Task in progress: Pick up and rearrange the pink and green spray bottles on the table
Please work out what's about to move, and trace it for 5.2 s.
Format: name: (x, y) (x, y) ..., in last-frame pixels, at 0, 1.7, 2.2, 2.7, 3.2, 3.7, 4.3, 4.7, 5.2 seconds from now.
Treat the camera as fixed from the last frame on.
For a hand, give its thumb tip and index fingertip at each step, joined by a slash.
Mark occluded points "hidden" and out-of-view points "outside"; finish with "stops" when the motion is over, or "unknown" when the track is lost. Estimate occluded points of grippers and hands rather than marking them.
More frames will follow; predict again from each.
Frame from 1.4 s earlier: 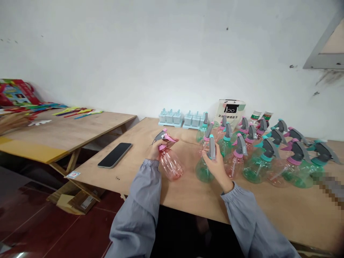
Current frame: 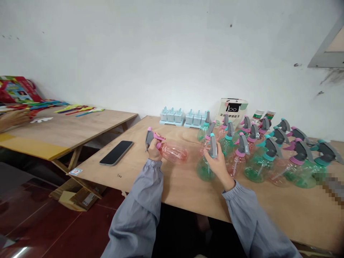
pink spray bottle: (169, 150) hidden hidden (159, 122) stops
green spray bottle: (207, 163) (208, 163) (207, 163) (205, 163) (181, 162) (175, 162) (178, 156) (177, 162) (179, 159)
pink spray bottle: (207, 140) (207, 140) (207, 140) (207, 140) (207, 140) (207, 143) (204, 147) stops
right hand: (204, 149)/(208, 140) (203, 150)/(208, 139) (203, 159)/(207, 151) (198, 165)/(204, 153) (196, 160)/(207, 146) (199, 149)/(212, 140) (197, 155)/(208, 142) stops

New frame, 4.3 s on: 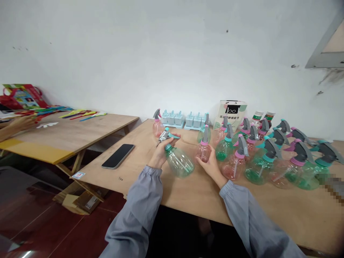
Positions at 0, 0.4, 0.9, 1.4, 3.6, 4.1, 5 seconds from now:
green spray bottle: (177, 158) (176, 164) (178, 161) hidden (150, 133) stops
pink spray bottle: (204, 149) (203, 150) (203, 150) (203, 150) (200, 152) (186, 159) (177, 157)
green spray bottle: (203, 132) (203, 132) (203, 132) (203, 132) (203, 132) (203, 132) (201, 139)
right hand: (197, 157)/(208, 144) (196, 158)/(207, 145) (196, 158)/(207, 145) (196, 158)/(207, 145) (194, 160)/(204, 146) (183, 172)/(190, 152) (194, 143)/(208, 137)

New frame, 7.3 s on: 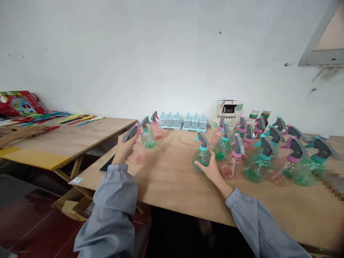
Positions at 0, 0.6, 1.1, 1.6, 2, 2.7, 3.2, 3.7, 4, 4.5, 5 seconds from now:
green spray bottle: (202, 156) (202, 155) (196, 156) (184, 161) (185, 164) (185, 167) (187, 162) (187, 164) (184, 165) (124, 163) (126, 159)
pink spray bottle: (233, 162) (233, 162) (233, 162) (233, 162) (221, 164) (209, 152) stops
right hand: (196, 161)/(207, 149) (196, 161)/(207, 149) (189, 167)/(200, 150) (237, 160)/(254, 153) (216, 165)/(227, 155) (206, 154)/(214, 147) stops

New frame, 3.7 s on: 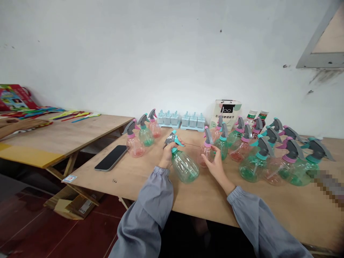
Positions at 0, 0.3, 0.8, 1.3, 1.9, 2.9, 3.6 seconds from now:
green spray bottle: (184, 163) (181, 164) (119, 162) (121, 157) stops
pink spray bottle: (207, 151) (207, 152) (208, 152) (207, 152) (205, 155) (187, 158) (187, 159)
green spray bottle: (221, 144) (221, 144) (221, 144) (221, 144) (221, 144) (222, 144) (208, 150)
left hand: (178, 145)/(180, 142) (181, 144)/(185, 141) (121, 142)/(117, 142) (121, 140)/(117, 139) (143, 148)/(127, 137) (186, 142)/(186, 138) (180, 144)/(177, 141)
right hand: (203, 154)/(211, 146) (203, 155)/(211, 146) (203, 155)/(211, 147) (203, 155)/(211, 147) (199, 157)/(208, 148) (212, 147)/(225, 139) (202, 155)/(213, 144)

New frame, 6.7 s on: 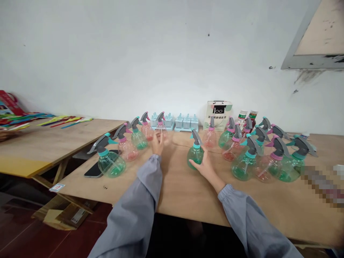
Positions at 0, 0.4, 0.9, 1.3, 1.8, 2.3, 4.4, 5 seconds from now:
green spray bottle: (196, 154) (188, 157) (174, 161) (175, 165) (177, 165) hidden hidden (154, 137)
pink spray bottle: (210, 136) (210, 136) (211, 135) (204, 147) (203, 153) stops
left hand: (165, 133)/(164, 133) (197, 148)/(191, 137) (173, 143)/(174, 138) (173, 148)/(176, 142) (173, 148)/(176, 144) unknown
right hand: (190, 159)/(199, 146) (184, 164)/(191, 151) (207, 137)/(218, 133) (198, 152)/(209, 144) (199, 160)/(209, 150) stops

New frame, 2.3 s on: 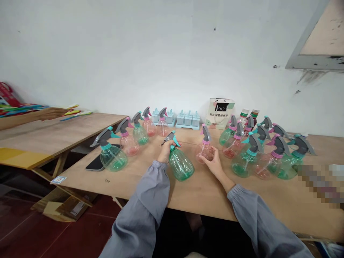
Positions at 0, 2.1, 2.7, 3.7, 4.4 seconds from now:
pink spray bottle: (205, 148) (204, 149) (203, 148) (185, 156) (184, 157)
green spray bottle: (245, 160) (245, 160) (245, 160) (245, 160) (205, 153)
right hand: (199, 156)/(209, 147) (199, 157)/(208, 147) (199, 157)/(207, 147) (245, 153)/(268, 149) (201, 150)/(208, 143)

